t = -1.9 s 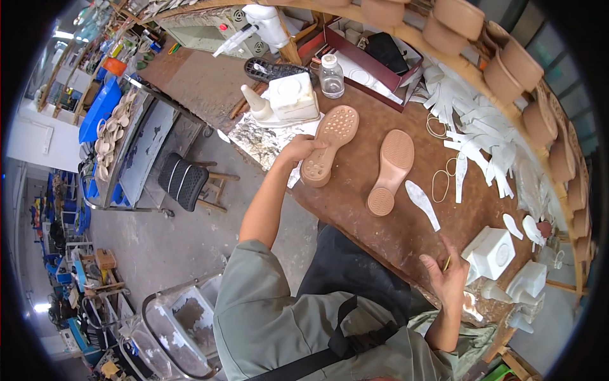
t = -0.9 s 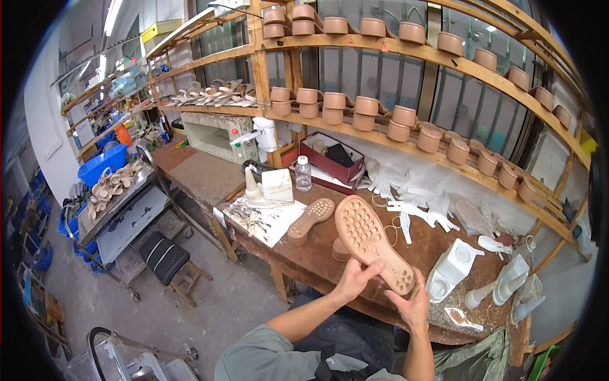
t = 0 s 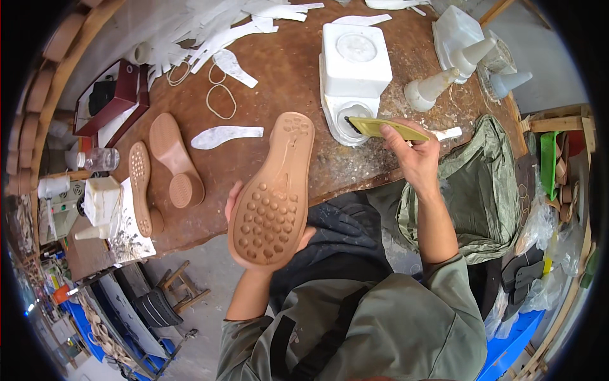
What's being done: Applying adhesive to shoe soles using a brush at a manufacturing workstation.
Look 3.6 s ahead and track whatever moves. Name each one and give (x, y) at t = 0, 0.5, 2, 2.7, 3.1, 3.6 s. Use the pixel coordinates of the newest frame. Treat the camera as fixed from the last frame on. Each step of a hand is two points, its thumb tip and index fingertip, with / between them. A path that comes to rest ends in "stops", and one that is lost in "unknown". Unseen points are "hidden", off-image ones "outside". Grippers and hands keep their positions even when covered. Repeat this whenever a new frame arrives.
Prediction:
tan heeled shoe sole: (279, 190) (293, 195) (322, 241) (313, 251) (316, 249) (310, 226)
yellow-green glue brush: (385, 129) (375, 128) (402, 222) (363, 289) (352, 313) (362, 245)
left hand: (314, 232)/(255, 184) (266, 227)/(277, 189) (257, 309)/(309, 250) (231, 310)/(281, 251) (232, 284)/(294, 238) (239, 259)/(289, 200)
right hand: (385, 129)/(382, 124) (373, 129)/(374, 124) (409, 223)/(409, 203) (362, 291)/(369, 280) (352, 319)/(359, 307) (375, 252)/(377, 240)

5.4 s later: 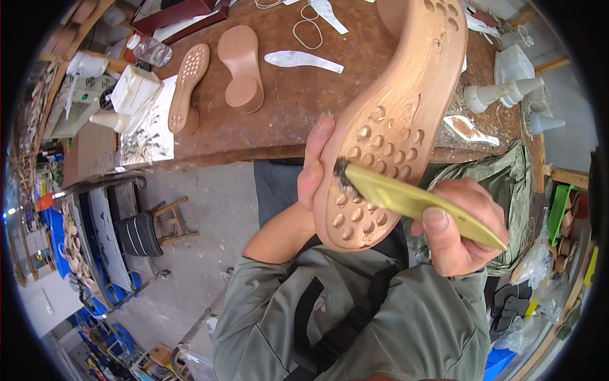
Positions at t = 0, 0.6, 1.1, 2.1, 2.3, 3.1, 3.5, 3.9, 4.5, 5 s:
tan heeled shoe sole: (398, 119) (417, 180) (428, 217) (427, 240) (396, 217) (371, 205) (368, 205) (380, 208) (368, 187) (366, 165)
yellow-green glue brush: (419, 203) (412, 280) (420, 286) (441, 287) (467, 231) (410, 211) (409, 241) (433, 216) (464, 160) (458, 110)
left hand: (391, 195)/(342, 133) (409, 251)/(354, 176) (405, 278)/(383, 175) (389, 299)/(421, 191) (376, 257)/(391, 140) (270, 161)/(378, 112) (292, 159)/(391, 117) (292, 153)/(389, 115) (308, 122)/(367, 107) (343, 177)/(377, 176)
right hand: (420, 210)/(428, 192) (408, 290)/(426, 274) (418, 294)/(433, 283) (447, 287)/(451, 281) (483, 242)/(483, 231) (413, 222)/(424, 198) (410, 253)/(420, 232) (440, 236)/(445, 215) (450, 146)/(427, 106) (459, 109)/(457, 104)

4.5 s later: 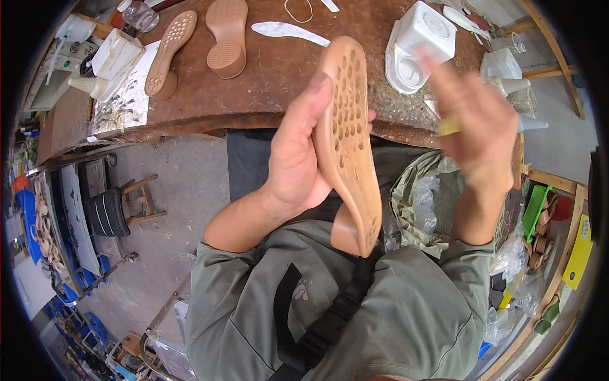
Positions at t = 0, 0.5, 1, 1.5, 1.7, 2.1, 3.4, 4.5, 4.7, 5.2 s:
tan heeled shoe sole: (350, 148) (345, 137) (350, 111) (371, 109) (377, 105) (382, 107) (369, 164) (346, 228) (343, 230) (385, 141)
yellow-green glue brush: (449, 126) (439, 96) (420, 91) (412, 90) (430, 78) (427, 139) (397, 266) (414, 267) (421, 255) (441, 184)
left hand: (295, 74)/(353, 72) (320, 147)/(353, 151) (326, 107)/(353, 115) (336, 99)/(370, 116) (339, 105)/(373, 118) (339, 118)/(382, 130) (334, 123)/(390, 135) (384, 164)/(401, 177) (377, 172)/(396, 188) (338, 139)/(373, 132)
right hand: (434, 114)/(417, 69) (440, 96)/(438, 92) (420, 90)/(418, 88) (416, 87)/(413, 81) (435, 78)/(434, 70) (425, 143)/(432, 126) (393, 270)/(407, 255) (398, 277)/(393, 266) (403, 265)/(394, 256) (448, 178)/(446, 157)

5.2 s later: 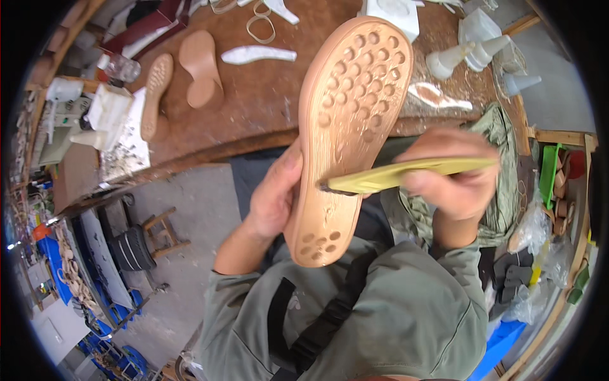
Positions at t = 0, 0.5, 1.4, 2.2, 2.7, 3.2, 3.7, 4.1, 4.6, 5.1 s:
tan heeled shoe sole: (344, 141) (297, 127) (258, 116) (78, 46) hidden hidden hidden hidden hidden hidden
tan heeled shoe sole: (201, 69) (201, 69) (201, 69) (201, 69) (201, 69) (201, 69) (209, 72) (205, 55) (257, 117) (304, 106)
yellow-green glue brush: (407, 173) (487, 122) (397, 49) (324, 58) outside outside (311, 55) (340, 119) (391, 123) (411, 77)
left hand: (291, 152)/(339, 133) (240, 150)/(299, 135) (209, 149)/(249, 161) (140, 101)/(66, 78) unknown
right hand: (414, 165)/(407, 142) (501, 98)/(490, 83) (368, 15)/(379, 35) (301, 63)/(315, 66) outside outside (284, 56)/(295, 61) (306, 116)/(312, 87) (366, 128)/(364, 86) (410, 76)/(408, 73)

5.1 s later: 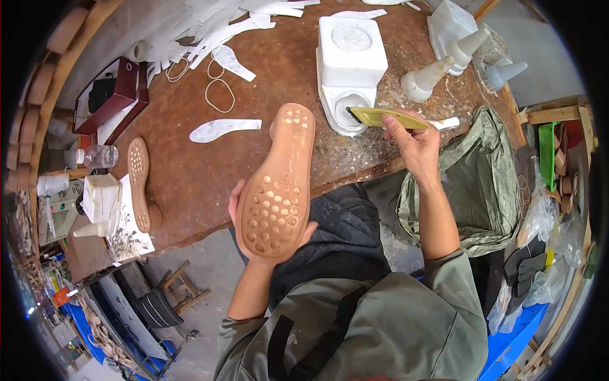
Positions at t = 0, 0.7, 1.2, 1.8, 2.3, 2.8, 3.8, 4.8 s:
tan heeled shoe sole: (282, 183) (291, 191) (308, 209) (315, 231) (322, 228) (319, 230) (288, 175) (303, 147)
yellow-green glue brush: (388, 118) (372, 118) (376, 139) (417, 168) (397, 251) (368, 279) (402, 162) (333, 184)
left hand: (316, 227)/(256, 184) (259, 224)/(277, 185) (314, 244)/(323, 223) (338, 339)/(319, 296) (333, 355)/(334, 285) (293, 328)/(334, 245) (326, 225)/(279, 171) (331, 200)/(314, 161)
right hand: (386, 119)/(384, 113) (370, 118)/(369, 117) (385, 131)/(380, 125) (436, 166)/(421, 145) (394, 257)/(404, 240) (364, 283)/(377, 270) (408, 158)/(401, 155) (335, 184)/(336, 173)

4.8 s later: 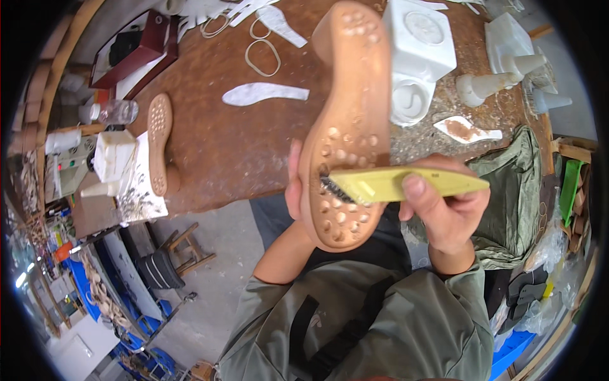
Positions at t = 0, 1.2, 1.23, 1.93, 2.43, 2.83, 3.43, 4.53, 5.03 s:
tan heeled shoe sole: (350, 129) (356, 307) (359, 309) (376, 321) (382, 320) (381, 307) (334, 283) (335, 284) (360, 238)
yellow-green glue brush: (402, 184) (360, 364) (360, 365) (375, 367) (389, 360) (404, 343) (376, 280) (394, 331) (476, 143)
left hand: (371, 190)/(363, 147) (368, 335)/(283, 297) (369, 335)/(286, 300) (370, 341)/(343, 309) (365, 344)/(366, 292) (359, 337)/(371, 275) (234, 264)/(313, 216) (231, 273)/(344, 190) (328, 258)/(380, 232)
right hand: (407, 185)/(406, 172) (364, 364)/(366, 364) (365, 364)/(367, 365) (380, 361)/(378, 370) (398, 356)/(395, 360) (416, 341)/(414, 341) (381, 281)/(388, 267) (400, 329)/(400, 321) (485, 148)/(477, 135)

